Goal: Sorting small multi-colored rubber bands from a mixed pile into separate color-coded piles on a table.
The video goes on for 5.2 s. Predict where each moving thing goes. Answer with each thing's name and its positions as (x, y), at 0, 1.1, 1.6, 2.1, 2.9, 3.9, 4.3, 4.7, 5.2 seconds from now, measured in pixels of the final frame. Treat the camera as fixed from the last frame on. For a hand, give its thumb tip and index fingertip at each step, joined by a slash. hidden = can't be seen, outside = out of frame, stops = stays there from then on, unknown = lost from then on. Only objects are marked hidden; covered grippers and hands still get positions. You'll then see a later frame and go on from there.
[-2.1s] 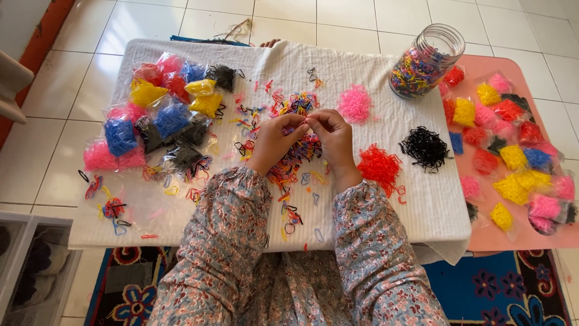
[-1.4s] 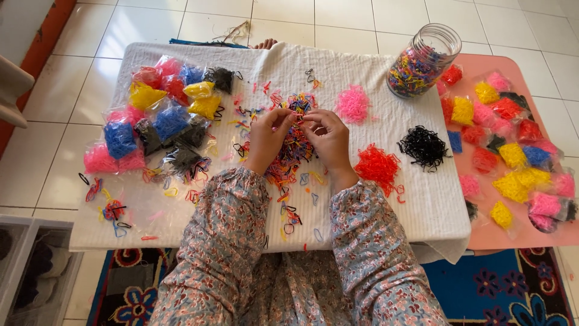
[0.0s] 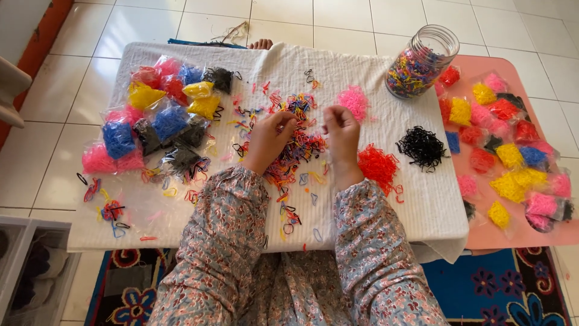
small pink rubber band: hidden (300, 129) (306, 120) (345, 111) hidden hidden hidden hidden hidden
left hand: (292, 121)/(296, 118) (294, 133)/(296, 120) (290, 130)/(294, 118) (283, 118)/(283, 109) (272, 113)/(279, 104) (300, 121)/(299, 109) (304, 123)/(299, 109) (296, 116)/(295, 108) (291, 115)/(293, 109)
right hand: (325, 111)/(324, 112) (303, 134)/(305, 128) (306, 122)/(309, 121) (347, 107)/(351, 107) (286, 135)/(287, 124) (313, 114)/(312, 113) (300, 122)/(303, 118) (301, 121)/(302, 116) (310, 117)/(305, 113)

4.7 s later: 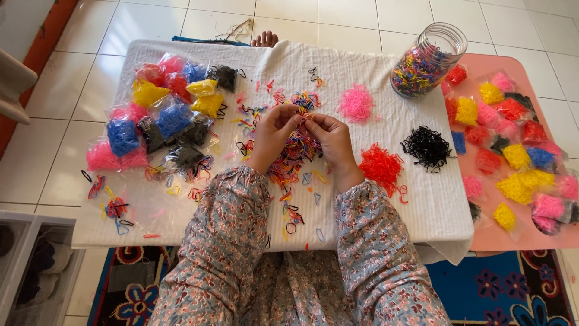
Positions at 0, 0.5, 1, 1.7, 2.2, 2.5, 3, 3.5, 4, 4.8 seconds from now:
pinch of pink rubber bands: (306, 115) (310, 116) (305, 117) (319, 117) (346, 106) (364, 99) hidden hidden hidden hidden
pinch of pink rubber bands: hidden hidden hidden hidden hidden hidden hidden hidden (304, 132) (314, 120)
left hand: (299, 116)/(299, 108) (295, 114)/(296, 108) (302, 117)/(303, 111) (291, 114)/(294, 109) (301, 125)/(301, 114) (300, 125)/(301, 115) (290, 125)/(296, 111) (315, 168)/(315, 142) (303, 140)/(305, 129) (290, 122)/(297, 110)
right hand: (305, 120)/(305, 115) (313, 116)/(309, 113) (301, 122)/(303, 114) (323, 113)/(322, 112) (350, 104)/(349, 102) (363, 107)/(369, 96) (366, 111)/(370, 97) (327, 116)/(323, 114) (306, 136)/(304, 130) (316, 120)/(317, 113)

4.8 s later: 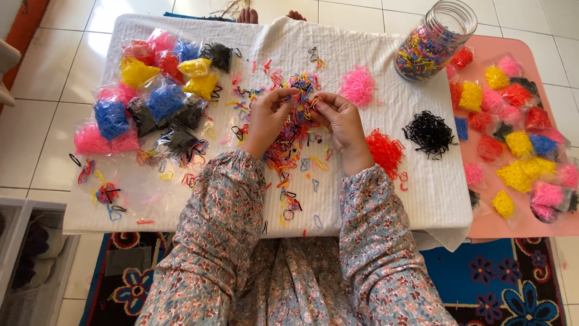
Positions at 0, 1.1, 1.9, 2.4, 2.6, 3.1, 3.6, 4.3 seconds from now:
pinch of pink rubber bands: (314, 101) (308, 102) (306, 102) (305, 103) (304, 103) (367, 88) hidden hidden
left hand: (289, 104)/(296, 91) (301, 103)/(300, 98) (306, 109)/(302, 103) (306, 109)/(302, 108) (303, 110)/(301, 109) (292, 102)/(293, 104) (287, 95)/(288, 99) (295, 103)/(298, 104)
right hand: (316, 102)/(318, 94) (313, 100)/(314, 95) (312, 101)/(314, 96) (307, 103)/(308, 98) (305, 101)/(308, 97) (367, 89)/(374, 80) (367, 91)/(383, 82) (304, 107)/(304, 103)

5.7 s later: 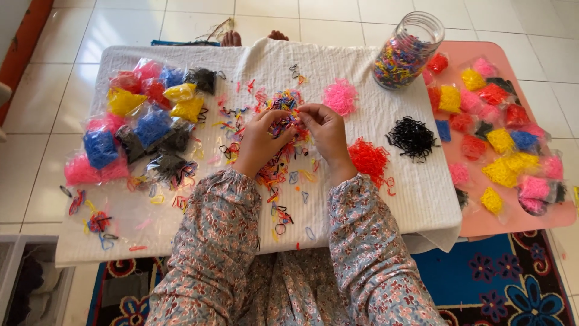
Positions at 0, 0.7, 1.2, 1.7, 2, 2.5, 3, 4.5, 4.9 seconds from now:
heap of mixed-color rubber bands: (283, 145) (284, 132) (275, 140) (274, 136) (274, 133) (270, 133) (267, 135) (272, 140) (279, 142)
left hand: (295, 130)/(289, 114) (291, 137)/(290, 124) (277, 122)/(278, 114) (268, 114)/(273, 103) (269, 114)/(274, 102) (268, 113)/(272, 102) (269, 112)/(272, 102) (270, 112)/(271, 101) (276, 113)/(280, 110)
right hand: (299, 112)/(300, 107) (334, 135)/(330, 122) (281, 125)/(280, 113) (282, 116)/(280, 108) (287, 116)/(281, 107) (277, 113)/(280, 104) (281, 113)/(281, 112) (295, 111)/(294, 109) (293, 112)/(292, 110)

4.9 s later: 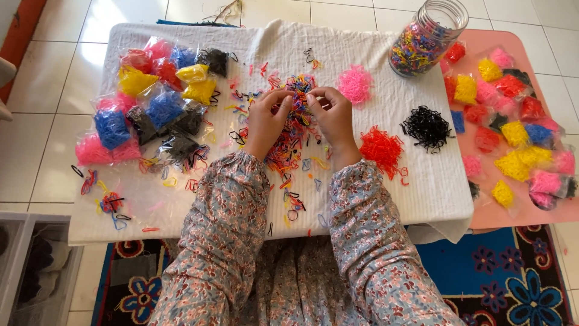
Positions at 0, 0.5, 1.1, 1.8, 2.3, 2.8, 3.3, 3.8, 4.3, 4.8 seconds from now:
heap of mixed-color rubber bands: (293, 125) (293, 125) (293, 125) (291, 124) (296, 112) (293, 113) (290, 118) (290, 129) stops
small red rubber band: hidden (303, 97) (376, 135) hidden hidden hidden hidden hidden hidden hidden
left hand: (291, 97)/(295, 94) (299, 101)/(298, 99) (290, 106)/(292, 99) (279, 106)/(285, 90) (284, 100)/(288, 88) (293, 100)/(288, 86) (277, 89)/(278, 88) (289, 96)/(291, 94) (285, 94)/(286, 87) (291, 97)/(293, 93)
right hand: (308, 97)/(307, 95) (305, 98)/(303, 97) (379, 140)/(376, 137) (294, 119)/(293, 103) (309, 102)/(304, 91) (311, 97)/(304, 91) (308, 89)/(296, 94) (290, 100)/(296, 88) (299, 97)/(299, 92) (295, 99)/(293, 96)

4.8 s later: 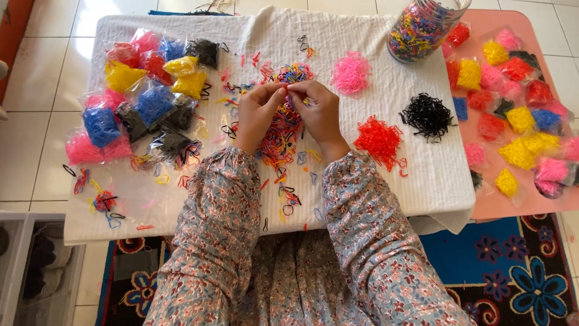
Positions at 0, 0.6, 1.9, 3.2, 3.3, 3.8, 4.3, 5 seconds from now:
heap of mixed-color rubber bands: (284, 122) (284, 122) (289, 108) (281, 107) (281, 107) (280, 119) stops
left hand: (284, 88)/(286, 84) (283, 85)/(285, 83) (282, 86)/(274, 70) (261, 77)/(269, 65) (259, 77)/(269, 65) (249, 76)/(266, 62) stops
right hand: (288, 91)/(285, 88) (287, 90)/(287, 84) (313, 82)/(309, 71) (315, 81)/(304, 64) (315, 80)/(304, 65) (308, 76)/(300, 74) (274, 101)/(282, 93) (284, 93)/(284, 95)

